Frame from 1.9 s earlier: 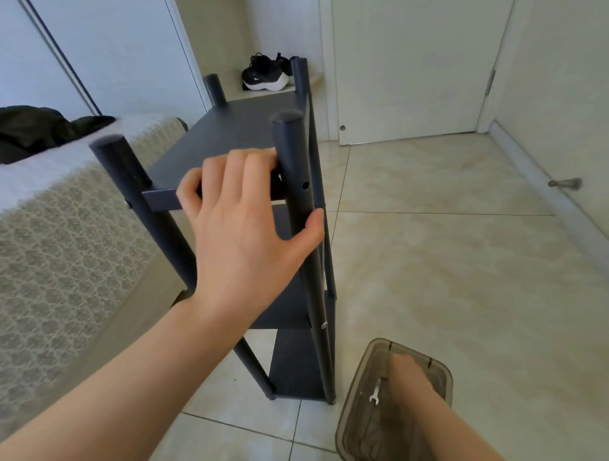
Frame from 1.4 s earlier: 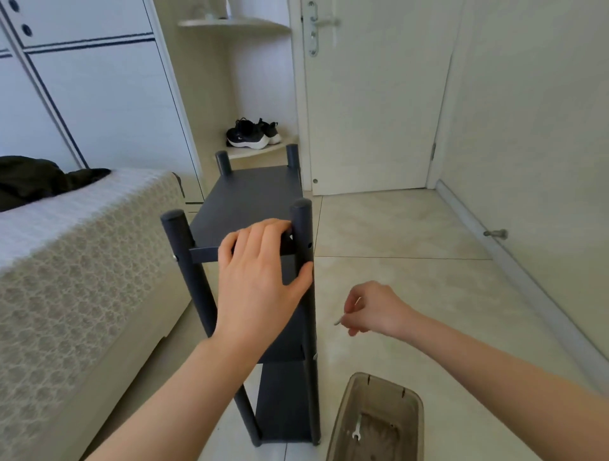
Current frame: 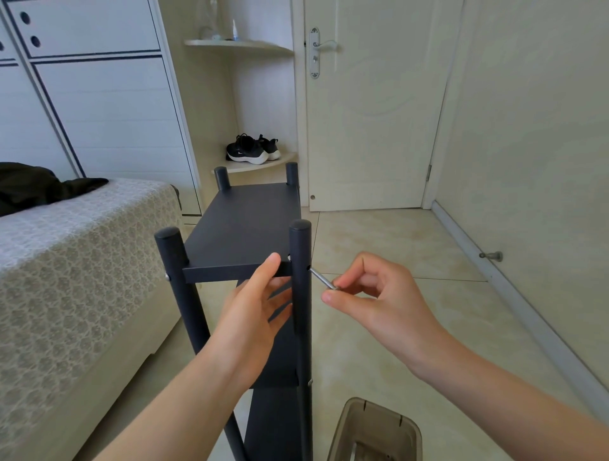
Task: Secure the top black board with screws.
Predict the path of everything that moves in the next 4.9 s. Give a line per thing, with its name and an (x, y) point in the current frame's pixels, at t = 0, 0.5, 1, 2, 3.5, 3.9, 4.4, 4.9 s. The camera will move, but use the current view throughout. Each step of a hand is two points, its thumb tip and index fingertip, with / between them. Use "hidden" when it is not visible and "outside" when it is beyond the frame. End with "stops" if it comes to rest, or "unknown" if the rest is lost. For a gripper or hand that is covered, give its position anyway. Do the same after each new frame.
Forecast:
silver screw: (323, 278) (322, 276) (319, 281) (311, 274) (310, 272) stops
left hand: (280, 259)/(293, 282) (281, 262)/(293, 267) (276, 265)/(291, 271) (278, 262)/(289, 264) (275, 262)/(288, 267) stops
right hand: (318, 295)/(335, 288) (317, 291)/(335, 288) (313, 299)/(330, 294) (301, 282)/(314, 278) (301, 279)/(315, 278) stops

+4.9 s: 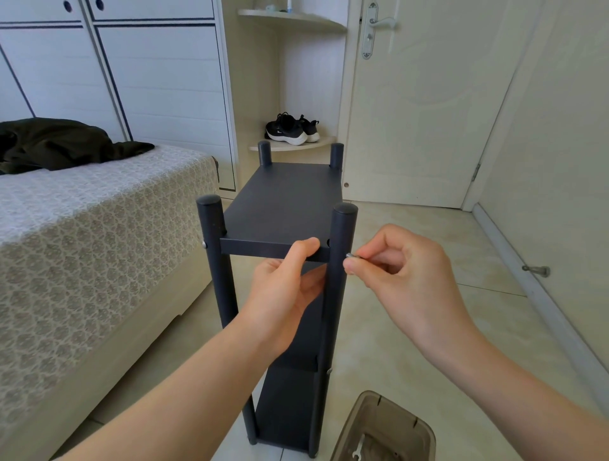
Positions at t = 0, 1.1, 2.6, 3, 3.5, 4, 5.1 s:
left hand: (316, 243)/(326, 251) (318, 245)/(326, 254) (319, 240)/(337, 246) (326, 258)/(295, 289) (351, 253)/(328, 238) (324, 259)/(316, 228) (316, 256)/(314, 226)
right hand: (343, 261)/(356, 264) (343, 263)/(357, 267) (344, 252)/(351, 245) (344, 261)/(331, 234) (345, 247)/(322, 231) (318, 223)/(312, 238) (363, 329)/(360, 336)

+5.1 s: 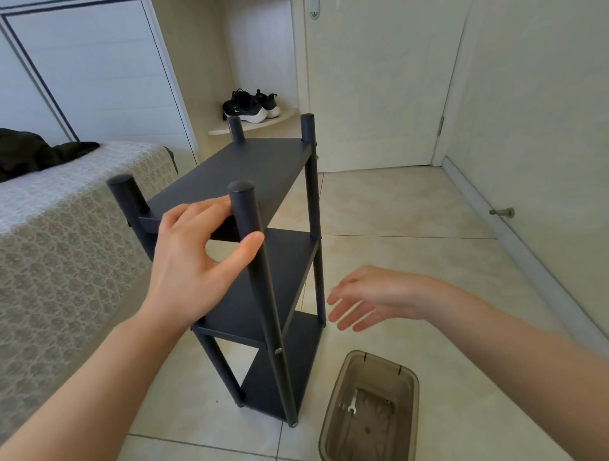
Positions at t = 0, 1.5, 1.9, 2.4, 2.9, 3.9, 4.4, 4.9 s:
black three-tier shelf rack: (264, 280) (290, 271) (295, 270) (290, 270) (272, 284) (207, 292) (206, 283) (245, 307)
translucent brown plastic bin: (371, 412) (383, 418) (416, 397) (441, 382) (418, 371) stops
left hand: (255, 231)/(256, 201) (295, 213)/(278, 209) (301, 216)/(285, 208) (314, 215)/(300, 218) (324, 214)/(306, 204) (186, 192)/(179, 205) (161, 219)/(145, 207) (149, 321)/(147, 300)
right hand: (329, 295)/(329, 302) (391, 393)/(387, 396) (418, 375)/(415, 375) (417, 350)/(419, 357) (348, 313)/(347, 316) (249, 252)/(239, 266) (233, 252)/(230, 265) (242, 297)/(242, 298)

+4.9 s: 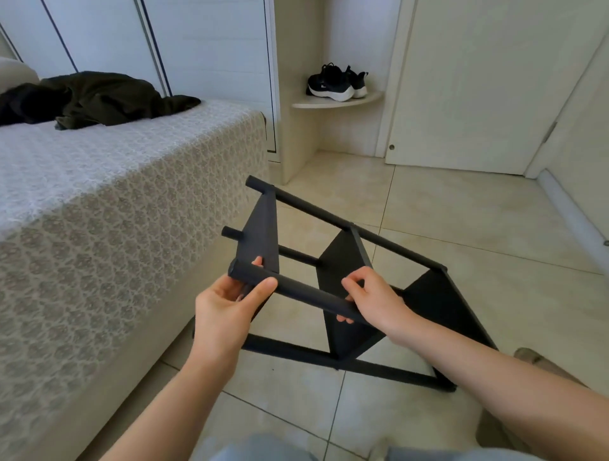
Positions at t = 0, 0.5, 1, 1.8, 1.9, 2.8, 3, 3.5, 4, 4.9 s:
black three-tier shelf rack: (347, 290) (355, 312) (359, 324) (359, 330) (358, 330) (347, 321) (344, 319) (350, 324) stops
left hand: (271, 284)/(263, 262) (264, 341)/(262, 326) (270, 374)/(266, 359) (271, 391)/(264, 375) (272, 392)/(264, 374) (278, 399)/(274, 358) (280, 393)/(276, 355) (278, 395)/(282, 340) (280, 398)/(285, 343) (281, 397)/(284, 354)
right hand: (343, 278)/(341, 279) (340, 322)/(339, 323) (335, 346)/(337, 349) (332, 362)/(335, 364) (332, 363)/(336, 365) (281, 335)/(282, 337) (280, 323)/(280, 327) (271, 280)/(274, 288) stops

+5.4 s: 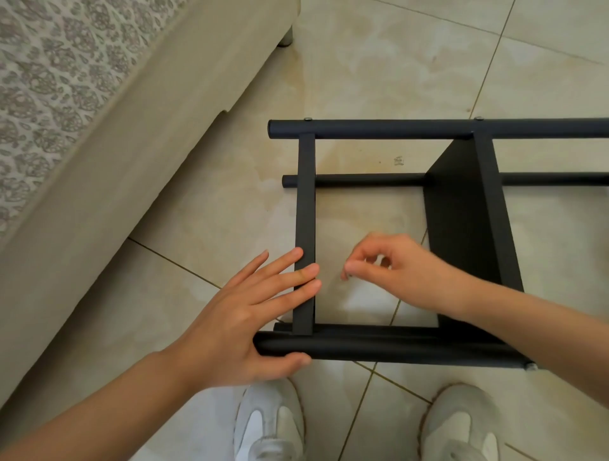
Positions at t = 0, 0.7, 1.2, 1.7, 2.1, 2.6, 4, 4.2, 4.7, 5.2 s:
right hand: (342, 265)/(338, 278) (310, 316)/(301, 320) (305, 327)/(298, 332) (308, 326)/(302, 334) (302, 329)/(304, 337) (304, 329)/(296, 333) (308, 328)/(298, 334) (306, 330)/(296, 335) stops

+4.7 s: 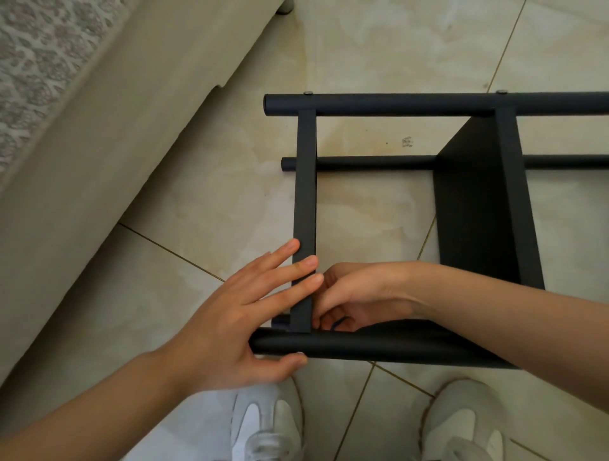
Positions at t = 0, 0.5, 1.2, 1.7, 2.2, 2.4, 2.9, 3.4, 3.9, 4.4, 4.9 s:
black three-tier shelf rack: (487, 221) (487, 221) (487, 221) (487, 221) (487, 221) (487, 221) (494, 228) (511, 240) (545, 212) outside hidden
left hand: (309, 345)/(316, 270) (309, 345)/(318, 267) (309, 346)/(318, 267) (308, 347)/(317, 267) (310, 344)/(317, 264) (306, 346)/(318, 266) (316, 348)/(261, 264) (301, 352)/(286, 281) (286, 303)/(232, 210) unknown
right hand: (305, 320)/(292, 322) (306, 321)/(292, 323) (304, 320)/(294, 325) (303, 319)/(294, 325) (311, 310)/(307, 324) (322, 319)/(308, 323) (352, 349)/(340, 335) (392, 353)/(375, 339) (398, 319)/(372, 289) (465, 217)/(383, 153) unknown

